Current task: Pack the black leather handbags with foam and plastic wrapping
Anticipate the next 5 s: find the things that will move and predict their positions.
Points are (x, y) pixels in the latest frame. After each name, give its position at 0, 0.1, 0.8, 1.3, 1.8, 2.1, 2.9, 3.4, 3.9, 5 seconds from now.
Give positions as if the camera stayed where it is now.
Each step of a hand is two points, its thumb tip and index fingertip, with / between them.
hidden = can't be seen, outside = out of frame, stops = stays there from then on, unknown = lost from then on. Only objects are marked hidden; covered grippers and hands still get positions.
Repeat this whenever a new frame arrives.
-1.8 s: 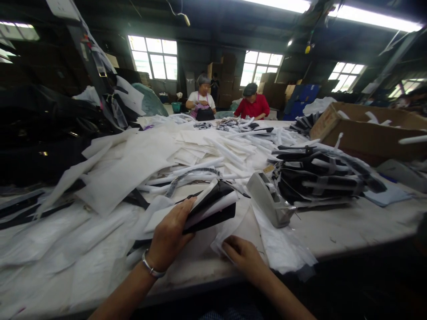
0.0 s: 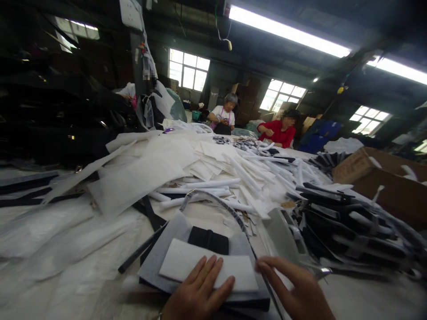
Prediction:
clear plastic wrapping strip: hidden hidden hidden hidden hidden hidden (242, 277) (248, 286) (250, 297) (247, 284)
left hand: (221, 293)/(234, 280) (220, 293)/(233, 281) (220, 294)/(233, 283) (221, 293)/(234, 282) (221, 293)/(235, 282) (220, 293)/(236, 281) (212, 303)/(236, 284) (225, 304)/(243, 287) (220, 305)/(249, 289) (221, 301)/(248, 291)
right hand: (261, 269)/(255, 269) (241, 238)/(235, 237) (230, 219)/(231, 215) (235, 223)/(238, 221) (243, 229)/(246, 226) (247, 242)/(246, 243) outside/(240, 292) outside/(241, 298) outside outside

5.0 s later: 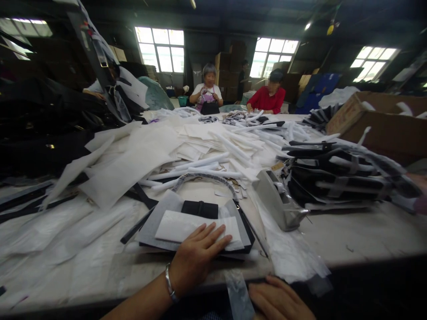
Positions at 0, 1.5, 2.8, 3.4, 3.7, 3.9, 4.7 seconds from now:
left hand: (211, 249)/(231, 237) (214, 251)/(229, 241) (221, 251)/(230, 241) (215, 248)/(225, 239) (216, 250)/(226, 242) (216, 249)/(225, 244) (211, 253)/(227, 248)
right hand: (259, 303)/(247, 295) (239, 313)/(231, 285) (240, 262)/(229, 263) (241, 234)/(228, 236) (231, 233)/(228, 234) (230, 232)/(228, 233) (230, 234)/(228, 227)

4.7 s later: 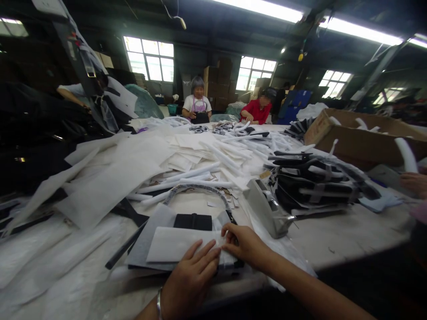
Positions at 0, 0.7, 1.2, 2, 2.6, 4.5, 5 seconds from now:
piece of clear tape: hidden hidden hidden (296, 220) (295, 223) (263, 266) (219, 237)
left hand: (207, 270)/(222, 262) (200, 282)/(224, 256) (202, 275)/(226, 256) (202, 263)/(222, 255) (203, 267)/(224, 255) (205, 279)/(224, 255) (211, 276)/(223, 253)
right hand: (225, 247)/(223, 239) (223, 244)/(223, 239) (286, 206)/(286, 207) (304, 221)/(300, 223) (302, 224)/(300, 228) (256, 292)/(263, 271) (222, 247)/(226, 238)

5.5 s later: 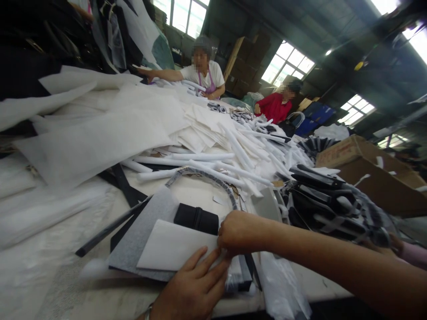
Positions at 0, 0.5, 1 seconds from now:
clear plastic wrapping strip: (233, 268) (232, 263) (231, 257)
piece of clear tape: (223, 252) (224, 249) (221, 238)
left hand: (214, 291)/(230, 274) (221, 283)/(225, 276) (224, 279)/(225, 274)
right hand: (227, 254)/(230, 247) (223, 255)/(226, 232) (221, 229)/(225, 216)

